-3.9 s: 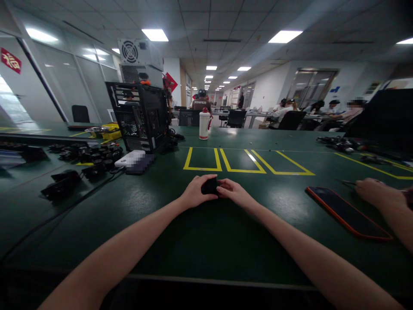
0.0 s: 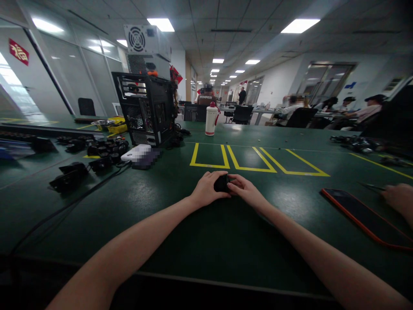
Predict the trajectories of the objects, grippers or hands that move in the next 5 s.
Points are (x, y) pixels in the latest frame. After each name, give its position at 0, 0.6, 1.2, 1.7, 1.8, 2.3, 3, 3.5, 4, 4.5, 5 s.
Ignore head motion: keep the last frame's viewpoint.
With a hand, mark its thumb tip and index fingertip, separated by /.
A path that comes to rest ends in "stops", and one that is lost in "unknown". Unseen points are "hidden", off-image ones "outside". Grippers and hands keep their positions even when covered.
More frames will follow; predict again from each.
right hand: (228, 185)/(225, 178) (228, 186)/(225, 177) (231, 184)/(227, 180) (230, 182)/(227, 176) (230, 183)/(228, 178) (229, 184)/(226, 180) (229, 182)/(227, 179) (229, 184)/(226, 184) (229, 190)/(227, 184) (229, 185)/(226, 184) (229, 184)/(227, 189)

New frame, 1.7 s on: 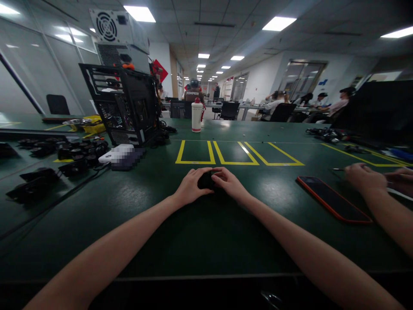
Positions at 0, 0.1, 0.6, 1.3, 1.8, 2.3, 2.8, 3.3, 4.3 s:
right hand: (213, 177)/(211, 172) (213, 178)/(211, 174) (212, 179)/(210, 176) (212, 178)/(210, 174) (212, 180)/(210, 180) (212, 185)/(211, 179) (212, 181)/(210, 180) (212, 179)/(211, 184) (213, 182)/(210, 178)

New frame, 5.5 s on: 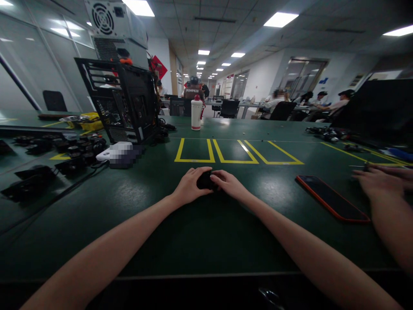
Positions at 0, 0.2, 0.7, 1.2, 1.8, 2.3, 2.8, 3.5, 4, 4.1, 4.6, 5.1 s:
right hand: (211, 177)/(211, 176) (212, 177)/(212, 170) (211, 178)/(212, 182) (210, 182)/(210, 176) (211, 181)/(211, 176) (212, 178)/(210, 179) (212, 186)/(210, 177) (211, 187)/(210, 180) (212, 180)/(212, 175) (213, 180)/(212, 175) (212, 182)/(211, 182) (212, 185)/(210, 178)

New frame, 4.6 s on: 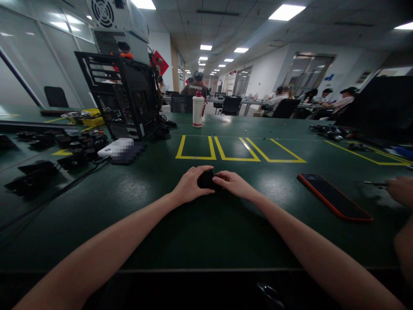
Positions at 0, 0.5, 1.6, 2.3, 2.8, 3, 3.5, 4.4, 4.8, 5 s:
right hand: (213, 179)/(212, 179) (213, 182)/(211, 175) (213, 181)/(212, 182) (211, 180)/(210, 178) (212, 184)/(209, 179) (212, 186)/(209, 179) (210, 188)/(209, 180) (212, 189)/(210, 178) (212, 181)/(212, 183) (212, 180)/(211, 179)

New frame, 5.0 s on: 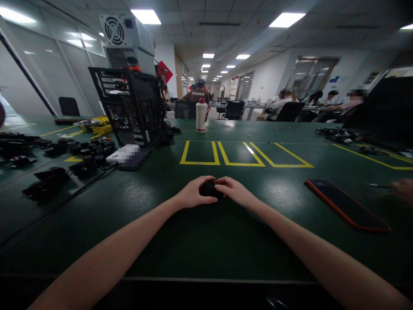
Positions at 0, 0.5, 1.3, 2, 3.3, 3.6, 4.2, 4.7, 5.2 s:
small black plastic device: (208, 189) (208, 188) (208, 189) (208, 189) (209, 189) (209, 189) (212, 199) (215, 251) (206, 259)
left hand: (216, 201)/(216, 179) (216, 201)/(216, 180) (216, 202)/(216, 180) (216, 201)/(215, 179) (216, 201)/(216, 180) (217, 201)/(217, 178) (214, 211)/(217, 186) (213, 279)/(223, 228) (217, 296)/(226, 247)
right hand: (216, 186)/(215, 185) (218, 195)/(216, 186) (218, 189)/(215, 186) (218, 191)/(215, 186) (219, 191)/(218, 190) (225, 184)/(222, 185) (224, 211)/(218, 196) (230, 267)/(223, 232) (218, 269)/(223, 248)

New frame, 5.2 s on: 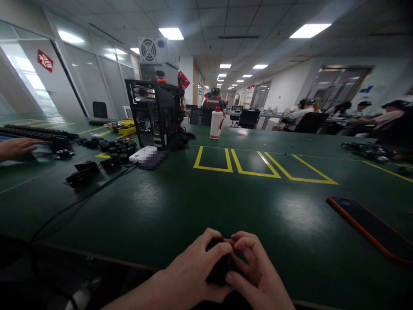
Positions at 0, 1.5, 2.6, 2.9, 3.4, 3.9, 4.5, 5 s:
small black plastic device: (219, 261) (134, 242) (222, 191) (223, 191) stops
left hand: (229, 298)/(239, 252) (140, 244)/(144, 223) (229, 203)/(231, 179) (228, 205)/(232, 179) (226, 201)/(232, 180) stops
right hand: (231, 272)/(236, 253) (294, 254)/(291, 247) (229, 193)/(226, 183) (228, 195)/(228, 183) (228, 195)/(226, 184) (228, 198)/(228, 186) (229, 195)/(227, 186) (230, 186)/(228, 194)

